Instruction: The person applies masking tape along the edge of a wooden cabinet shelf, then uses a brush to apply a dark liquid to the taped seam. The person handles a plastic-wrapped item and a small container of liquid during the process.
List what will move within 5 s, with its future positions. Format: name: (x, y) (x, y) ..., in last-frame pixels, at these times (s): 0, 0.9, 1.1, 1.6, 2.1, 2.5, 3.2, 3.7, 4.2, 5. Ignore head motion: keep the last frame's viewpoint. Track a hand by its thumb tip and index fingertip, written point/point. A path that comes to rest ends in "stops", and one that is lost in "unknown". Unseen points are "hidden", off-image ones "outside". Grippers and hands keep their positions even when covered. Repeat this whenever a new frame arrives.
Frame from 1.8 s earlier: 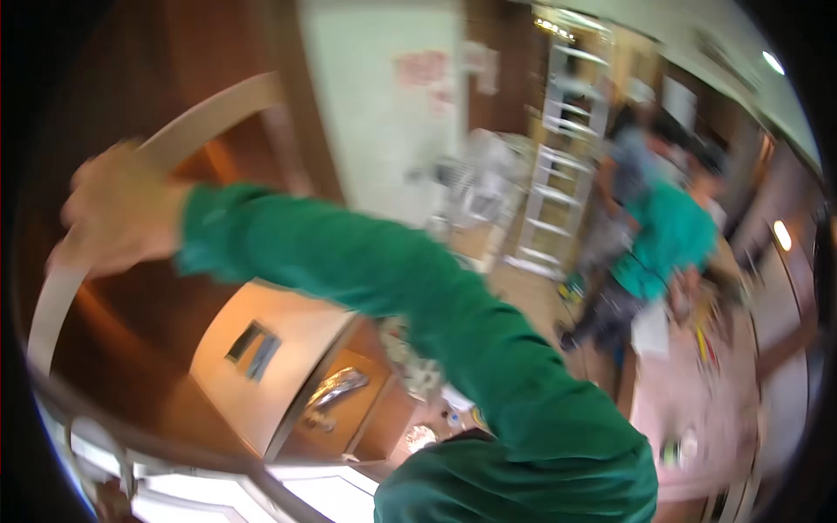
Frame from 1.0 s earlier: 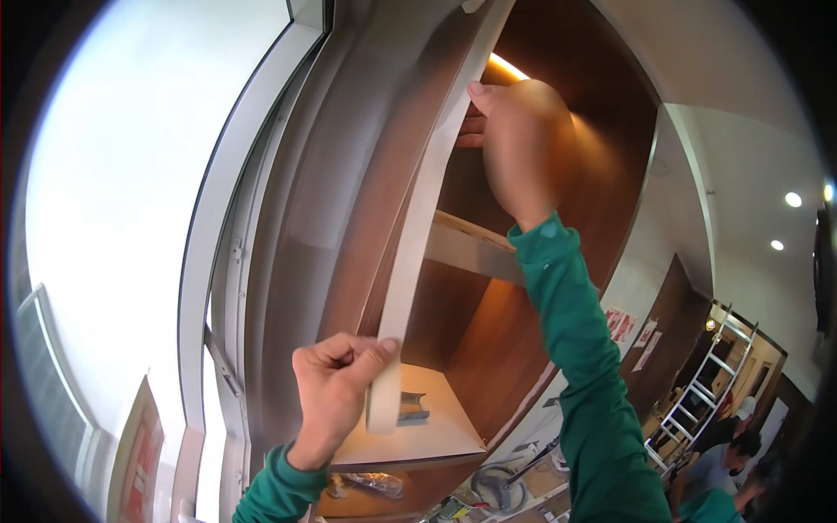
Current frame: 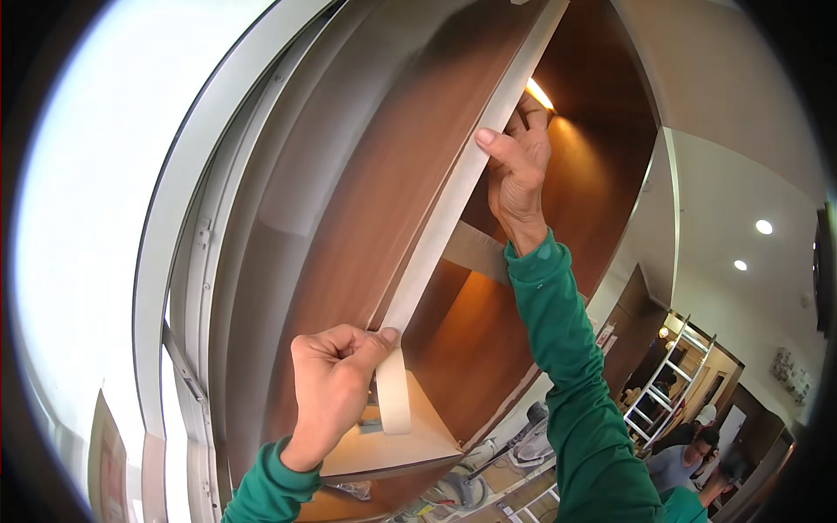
roll of masking tape: (392, 397) (393, 394) (393, 394) (391, 394) (394, 399) (400, 391) (398, 393) (393, 401) (393, 398) (416, 443)
left hand: (386, 334)/(388, 359) (382, 327)/(384, 353) (383, 327)/(385, 353) (384, 328)/(384, 352) (391, 329)/(391, 352) (390, 324)/(393, 351) (387, 327)/(390, 352) (384, 324)/(388, 349) (384, 325)/(389, 349) (413, 362)/(411, 387)
right hand: (484, 129)/(506, 91) (471, 130)/(503, 96) (477, 124)/(502, 96) (551, 0)/(541, 11) (472, 189)/(464, 171) (432, 241)/(459, 176) (424, 247)/(459, 176) (447, 177)/(457, 165) (458, 149)/(461, 169) (451, 213)/(439, 204)

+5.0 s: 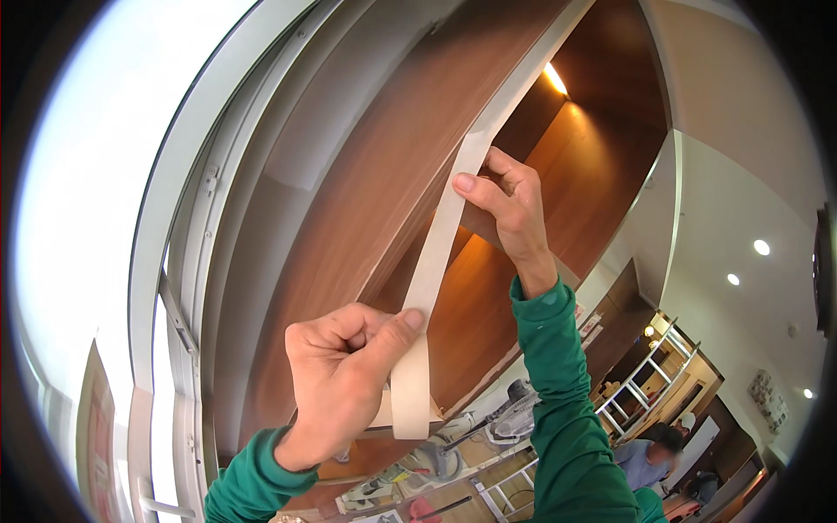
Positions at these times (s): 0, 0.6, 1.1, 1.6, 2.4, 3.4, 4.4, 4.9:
roll of masking tape: (409, 396) (388, 363) (388, 353) (389, 352) (390, 353) (372, 336) (333, 386) (336, 392)
left hand: (414, 314)/(409, 340) (387, 291)/(383, 320) (387, 284)/(386, 310) (387, 285)/(387, 312) (386, 282)/(386, 309) (393, 348)/(363, 309) (354, 368)/(348, 362) (351, 356)/(354, 359)
right hand: (462, 177)/(450, 168) (463, 162)/(451, 155) (460, 167)/(452, 152) (459, 166)/(453, 149) (505, 95)/(485, 123) (440, 185)/(444, 154) (424, 231)/(455, 165) (415, 234)/(459, 172)

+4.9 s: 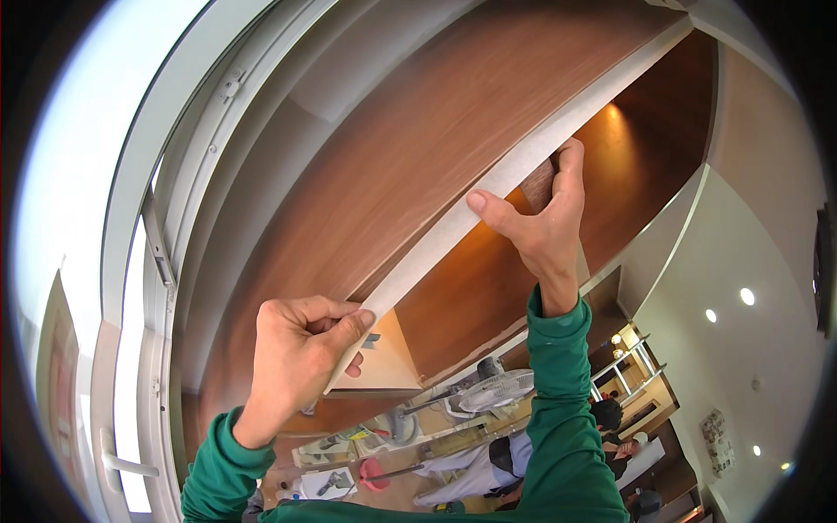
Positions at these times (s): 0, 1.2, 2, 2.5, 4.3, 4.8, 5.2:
roll of masking tape: (340, 356) (342, 351) (334, 349) (287, 387) (279, 416) stops
left hand: (365, 315)/(365, 319) (365, 310)/(365, 319) (344, 350)/(344, 321) (312, 399)/(300, 399) (286, 381)/(285, 394) stops
right hand: (474, 191)/(530, 139) (500, 160)/(528, 148) (507, 141)/(529, 158) (494, 142)/(530, 143) (392, 278)/(410, 276) (409, 259)/(422, 251) (426, 231)/(425, 234)

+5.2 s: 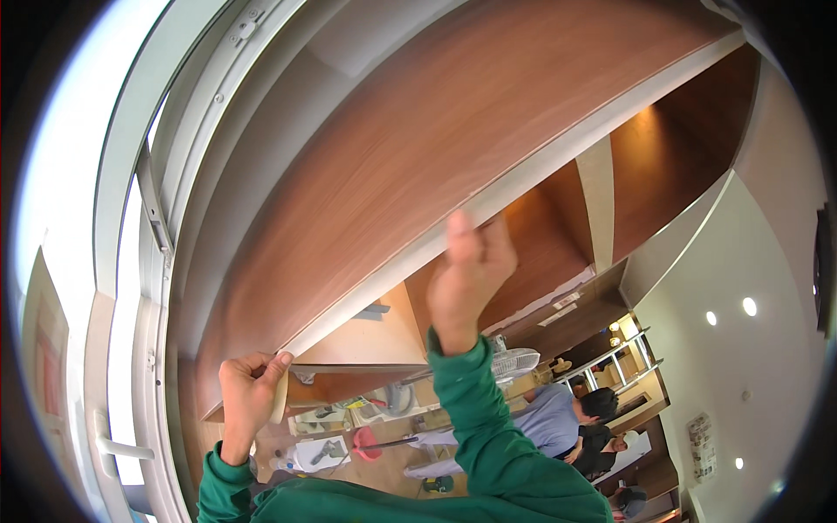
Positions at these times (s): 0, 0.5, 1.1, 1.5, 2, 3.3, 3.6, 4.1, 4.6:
roll of masking tape: (279, 392) (279, 385) (290, 408) (287, 399) (286, 396) (288, 399) (286, 395) (288, 410) (225, 446)
left hand: (289, 355)/(287, 372) (284, 348)/(280, 368) (298, 363)/(294, 376) (295, 352)/(292, 372) (294, 349)/(290, 368) (292, 357)/(291, 370) (292, 353)/(289, 366) (293, 425)/(281, 396) (237, 451)/(226, 442)
right hand: (470, 201)/(466, 203) (471, 191)/(466, 187) (340, 327)/(348, 290) (339, 311)/(347, 286) (372, 280)/(386, 259) (345, 311)/(361, 270) (404, 254)/(422, 214) (329, 322)/(334, 298) (349, 299)/(358, 275)

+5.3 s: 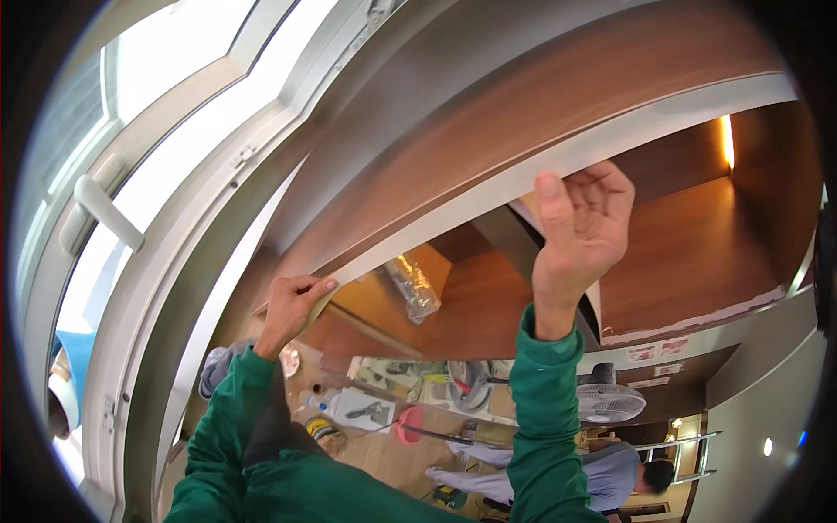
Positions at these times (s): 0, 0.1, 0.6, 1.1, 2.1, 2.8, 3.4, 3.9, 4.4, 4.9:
roll of masking tape: (318, 306) (321, 304) (311, 312) (311, 313) (313, 311) (316, 312) (316, 312) (316, 307) (315, 329) hidden
left hand: (332, 281)/(330, 293) (335, 278)/(332, 291) (326, 290)/(327, 297) (323, 293)/(324, 300) (323, 290)/(324, 298) (327, 292)/(327, 299) (326, 293)/(327, 301) (325, 291)/(322, 301) (326, 314)/(324, 323) (274, 388)/(275, 393)
right hand: (542, 172)/(584, 155) (537, 176)/(579, 159) (535, 192)/(582, 169) (534, 194)/(582, 174) (535, 194)/(581, 172) (536, 193)/(581, 170) (534, 194)/(580, 171) (653, 139)/(668, 146) (586, 163)/(595, 167) (633, 154)/(625, 179)

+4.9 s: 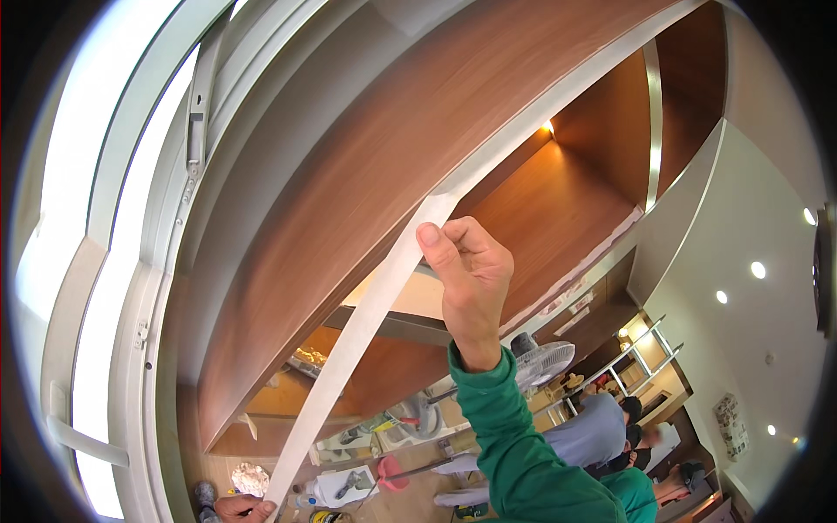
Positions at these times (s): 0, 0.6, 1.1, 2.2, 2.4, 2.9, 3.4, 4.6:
left hand: (274, 505)/(277, 508) (293, 519)/(296, 520) (272, 487)/(278, 492) (262, 427)/(263, 429) (260, 426)/(261, 429) (261, 425)/(262, 431) (262, 424)/(262, 428) (266, 427)/(267, 433)
right hand: (432, 233)/(435, 250) (455, 243)/(445, 257) (461, 238)/(454, 246) (526, 137)/(527, 151) (525, 136)/(526, 151) (530, 129)/(532, 146) (549, 102)/(536, 133) (430, 215)/(449, 196)

